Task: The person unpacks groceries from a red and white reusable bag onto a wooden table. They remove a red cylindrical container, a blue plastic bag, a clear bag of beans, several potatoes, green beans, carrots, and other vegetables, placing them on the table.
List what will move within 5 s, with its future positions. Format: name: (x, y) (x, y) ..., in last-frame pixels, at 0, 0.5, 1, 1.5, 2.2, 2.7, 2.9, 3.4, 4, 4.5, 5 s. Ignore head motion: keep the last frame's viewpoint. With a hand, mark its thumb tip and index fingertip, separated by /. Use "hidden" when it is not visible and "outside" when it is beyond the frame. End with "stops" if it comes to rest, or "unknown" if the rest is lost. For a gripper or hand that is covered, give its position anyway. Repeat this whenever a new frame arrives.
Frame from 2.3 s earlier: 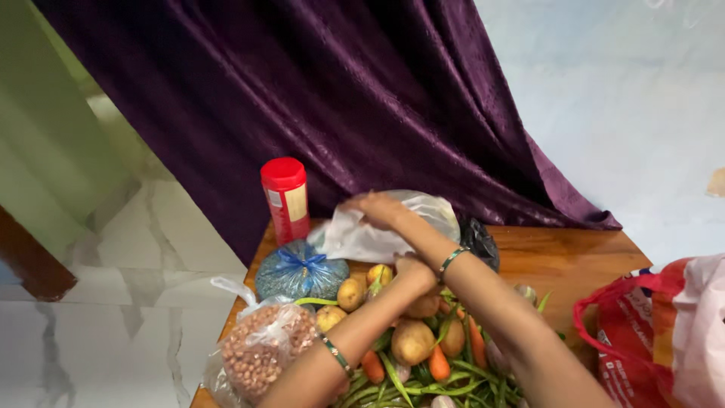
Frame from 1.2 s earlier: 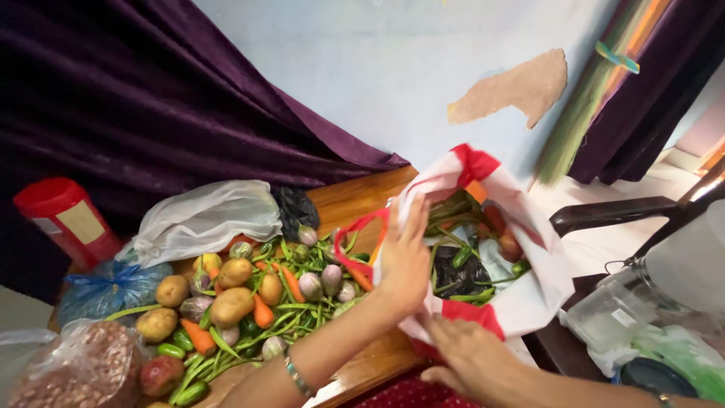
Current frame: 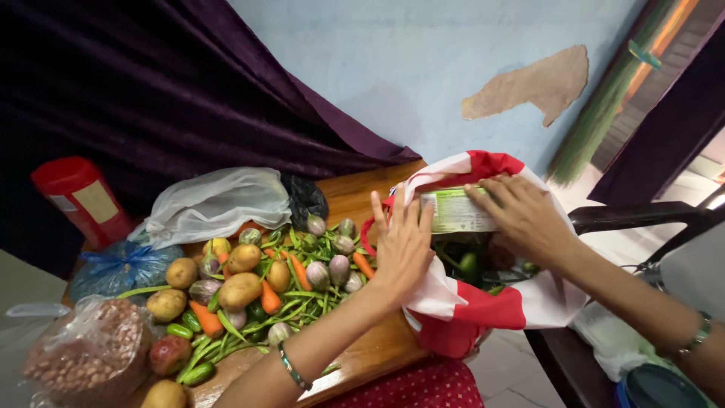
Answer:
red and white reusable bag: (481, 255) (486, 256) (486, 256) (486, 256) (471, 267) (472, 267) (467, 263) (465, 263) (466, 263) (480, 270) (478, 263)
green cardboard box: (459, 211) (463, 167) (367, 159) (383, 174) (372, 195) stops
handful of green beans: hidden hidden hidden (461, 242) (441, 282) (446, 288) (448, 290) (454, 283) (487, 253) (310, 309) (310, 309)
left hand: (429, 251)/(427, 199) (430, 195)/(409, 121) (362, 179)/(330, 149) (367, 178)/(341, 151) (432, 328)/(418, 324) (432, 335)/(417, 335) (431, 336)/(415, 334) (436, 335)/(414, 332) (430, 322)/(413, 322) (437, 330)/(423, 332) (442, 324)/(423, 324)
right hand: (495, 235)/(467, 184) (516, 230)/(519, 149) (537, 254)/(532, 219) (539, 243)/(528, 221) (448, 309)/(440, 280) (448, 308)/(437, 277) (438, 302)/(435, 279) (431, 301)/(432, 274) (470, 235)/(463, 226) (326, 223)/(320, 189) (319, 232)/(300, 198)

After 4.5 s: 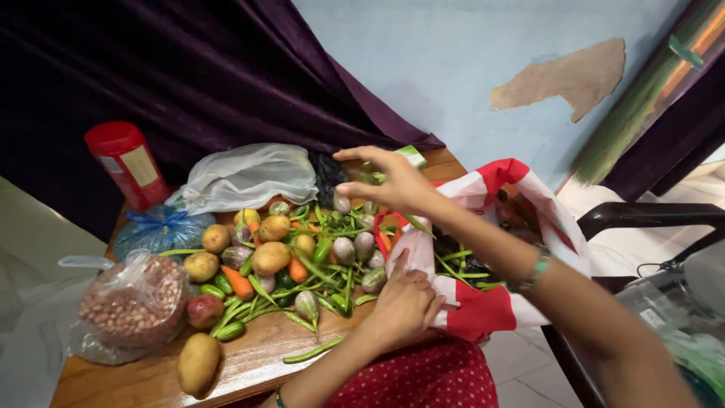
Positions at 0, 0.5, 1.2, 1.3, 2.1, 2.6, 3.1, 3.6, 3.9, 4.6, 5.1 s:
red and white reusable bag: (485, 249) (483, 243) (481, 240) (482, 239) (481, 243) (486, 242) (498, 241) (504, 264) (507, 249) (514, 256) (495, 252)
black plastic bag of brown grains: (459, 258) (459, 258) (469, 250) (470, 249) (472, 246) (489, 246) (499, 236) (538, 164) (430, 146) (330, 170) (331, 173)
left hand: (440, 300)/(427, 302) (445, 296)/(427, 296) (459, 313)/(457, 277) (457, 315)/(454, 284) (467, 315)/(454, 276) (463, 316)/(445, 291) (469, 250)/(451, 214) (464, 258)/(433, 208) (462, 302)/(449, 256) (446, 319)/(441, 269) (443, 283)/(415, 235)
right hand: (345, 191)/(341, 159) (340, 197)/(325, 163) (478, 240)/(478, 232) (485, 230)/(486, 223) (470, 255)/(457, 236) (497, 212)/(494, 202) (518, 177)/(512, 166) (588, 39)/(581, 38) (468, 20)/(464, 13) (352, 142)/(346, 139) (431, 211)/(430, 204)

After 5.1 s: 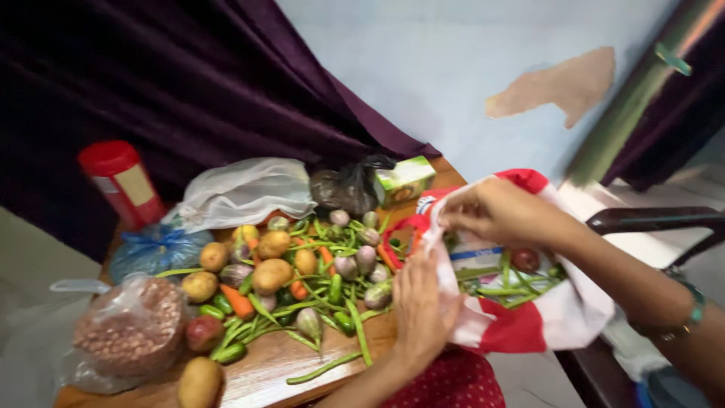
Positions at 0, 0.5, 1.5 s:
white and blue curd packet: (476, 256) (473, 245) (390, 166)
left hand: (462, 296)/(432, 249) (469, 291)/(438, 238) (479, 307)/(461, 264)
right hand: (449, 224)/(446, 218) (485, 229)/(470, 212) (395, 141)/(394, 133)

